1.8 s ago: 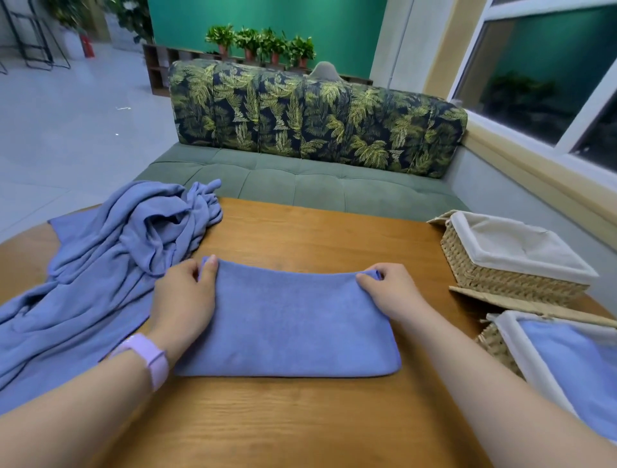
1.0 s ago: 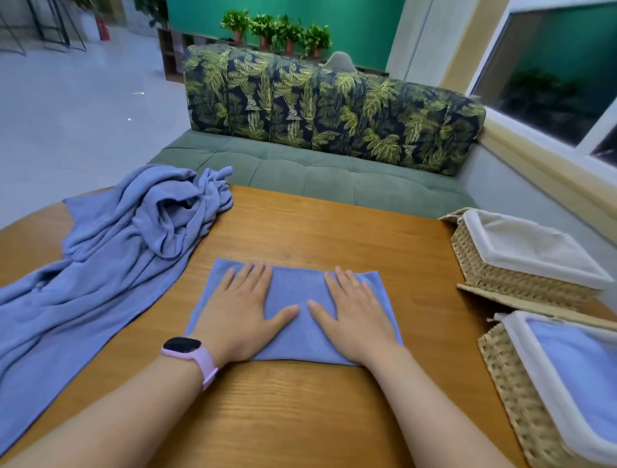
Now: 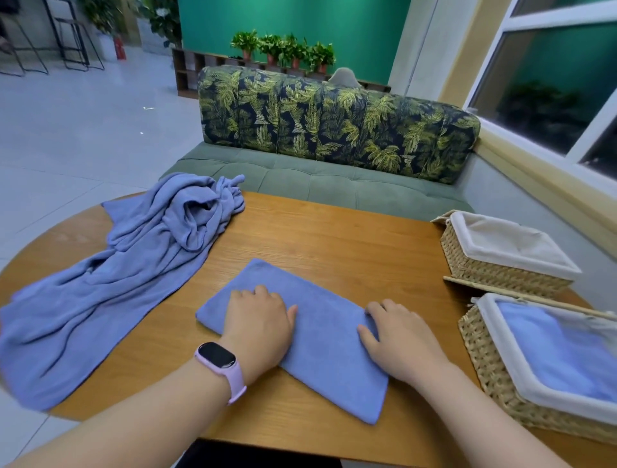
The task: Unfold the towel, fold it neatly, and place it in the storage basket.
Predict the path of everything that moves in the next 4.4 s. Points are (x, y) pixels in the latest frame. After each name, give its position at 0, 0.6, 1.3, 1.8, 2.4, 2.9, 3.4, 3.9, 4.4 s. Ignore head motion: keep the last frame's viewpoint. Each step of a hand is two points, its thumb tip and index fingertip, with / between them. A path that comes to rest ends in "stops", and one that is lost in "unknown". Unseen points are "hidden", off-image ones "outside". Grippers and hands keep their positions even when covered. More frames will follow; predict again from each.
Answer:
blue microfiber towel: (307, 334) (308, 330) (308, 332) (309, 328) (298, 329) (299, 299) (300, 298) stops
left hand: (292, 302)/(270, 304) (317, 301)/(296, 296) (280, 378)/(262, 376) (271, 390)/(291, 377) (260, 344)/(249, 367) (276, 251)/(256, 275) (274, 244)/(260, 245) (299, 286)/(297, 259) (300, 289)/(291, 257)
right hand: (358, 323)/(367, 318) (346, 383)/(343, 359) (341, 412)/(345, 380) (314, 422)/(330, 370) (343, 363)/(335, 364) (338, 273)/(352, 295) (335, 254)/(344, 263) (305, 291)/(311, 264) (305, 294)/(320, 266)

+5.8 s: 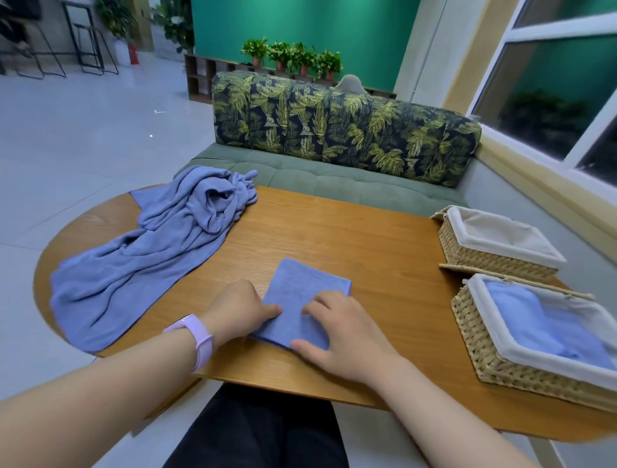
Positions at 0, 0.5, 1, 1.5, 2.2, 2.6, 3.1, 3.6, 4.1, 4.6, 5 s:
blue microfiber towel: (300, 302) (306, 307) (309, 308) (312, 293) (309, 286) (308, 277) (316, 286) (309, 283) (306, 290) stops
left hand: (281, 306)/(256, 313) (282, 357)/(295, 297) (282, 322)/(293, 318) (280, 292)/(277, 320) (280, 266)/(268, 279) (329, 306)/(328, 291) (316, 272)/(298, 269) (315, 286)/(308, 252) (299, 271)/(300, 260) (298, 270)/(300, 262) (285, 266)/(289, 260)
right hand: (294, 341)/(305, 315) (282, 357)/(287, 307) (302, 357)/(303, 311) (332, 315)/(331, 314) (332, 273)/(354, 297) (327, 274)/(355, 294) (324, 274)/(352, 294) (294, 263)/(293, 275) (315, 267)/(314, 258) (319, 269)/(312, 263) (323, 269)/(314, 268)

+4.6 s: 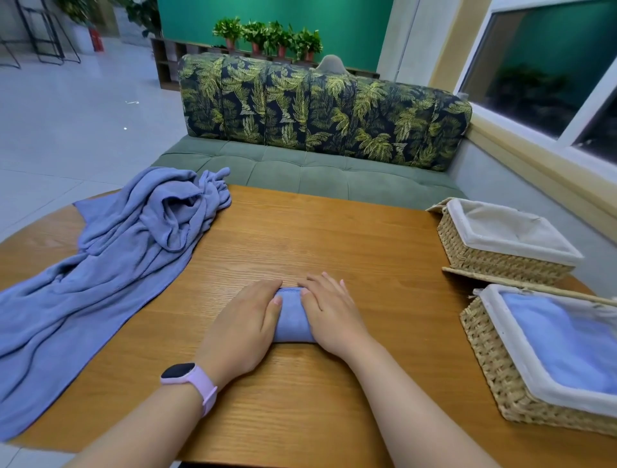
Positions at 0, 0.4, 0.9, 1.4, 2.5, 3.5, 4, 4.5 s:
blue microfiber towel: (291, 315) (289, 318) (311, 354) (488, 352) outside outside hidden hidden
left hand: (279, 295)/(282, 281) (263, 289)/(268, 281) (297, 286)/(288, 304) (420, 256)/(420, 283) outside/(602, 321) outside (527, 293)/(489, 268) (190, 299)/(180, 286)
right hand: (306, 289)/(296, 279) (310, 289)/(299, 286) (315, 322)/(329, 338) (449, 312)/(429, 306) outside/(616, 346) outside (563, 280)/(553, 253) (240, 311)/(232, 297)

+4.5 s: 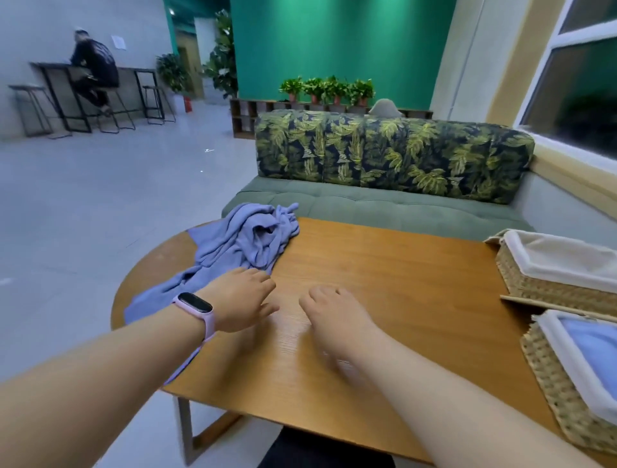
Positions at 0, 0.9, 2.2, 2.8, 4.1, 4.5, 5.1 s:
blue microfiber towel: (207, 275) (196, 280) (378, 274) (354, 272) (364, 338) (366, 318) (365, 302)
left hand: (278, 301)/(269, 292) (208, 279)/(208, 285) (312, 177)/(329, 168) (294, 218)/(287, 217) (338, 252)/(336, 230) (351, 214)/(372, 198) (332, 216)/(331, 202)
right hand: (314, 315)/(307, 303) (275, 311)/(277, 292) (417, 274)/(407, 273) (498, 261)/(484, 254) (440, 330)/(405, 293) (393, 286)/(354, 335) (421, 271)/(413, 259)

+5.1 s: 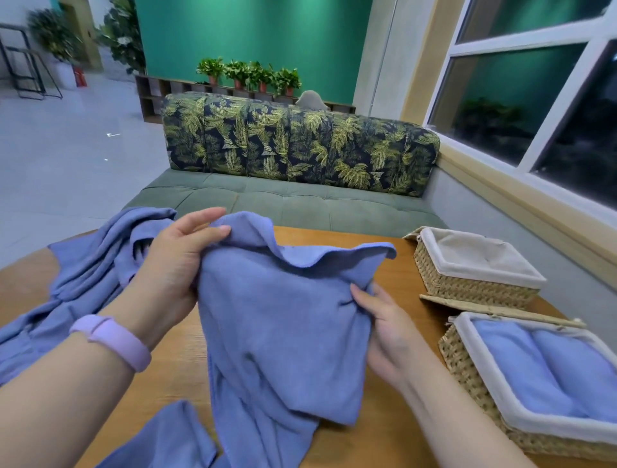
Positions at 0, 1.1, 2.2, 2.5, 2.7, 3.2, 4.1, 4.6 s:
blue microfiber towel: (275, 347) (301, 369) (288, 310) (288, 302) (284, 305) (277, 301) (290, 340) (295, 371)
left hand: (233, 231)/(233, 211) (292, 367)/(259, 346) (279, 261)/(260, 241) (276, 252)/(261, 241) (264, 245)/(254, 256) (266, 326)/(242, 312) (273, 349)/(278, 353) (234, 377)/(252, 394)
right hand: (343, 291)/(334, 277) (357, 301)/(369, 281) (312, 266)/(327, 248) (315, 256)/(324, 248) (321, 256)/(328, 263) (353, 309)/(351, 310) (312, 367)/(295, 374) (367, 411)/(347, 413)

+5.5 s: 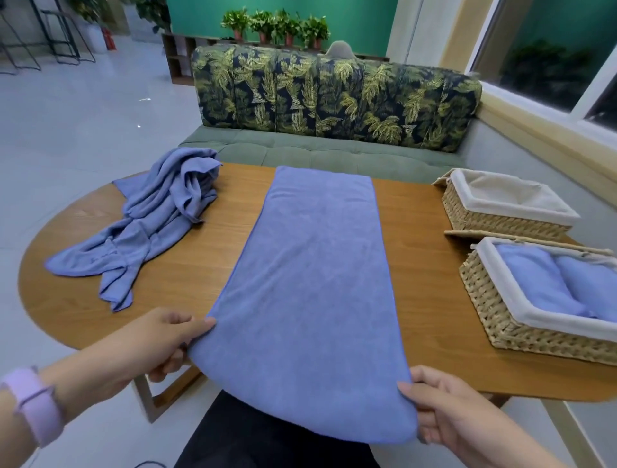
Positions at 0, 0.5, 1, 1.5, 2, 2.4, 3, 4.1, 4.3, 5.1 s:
blue microfiber towel: (313, 285) (304, 293) (308, 291) (309, 285) (311, 268) (316, 254) (314, 231) (317, 206) (321, 214) (319, 248)
left hand: (220, 323)/(193, 342) (201, 379)/(176, 398) (205, 416)/(180, 429) (178, 404)/(204, 371) (205, 319)/(183, 351) (220, 259)/(226, 278) (259, 167)/(258, 184) (306, 200)/(296, 201) (306, 225)/(295, 209) (309, 314)/(307, 265)
right hand: (399, 395)/(393, 388) (369, 414)/(363, 409) (382, 417)/(370, 416) (411, 386)/(415, 361) (411, 345)/(407, 346) (406, 277)/(400, 287) (370, 190)/(366, 200) (326, 204)/(332, 204) (332, 225)/(342, 213) (325, 291)/(329, 259)

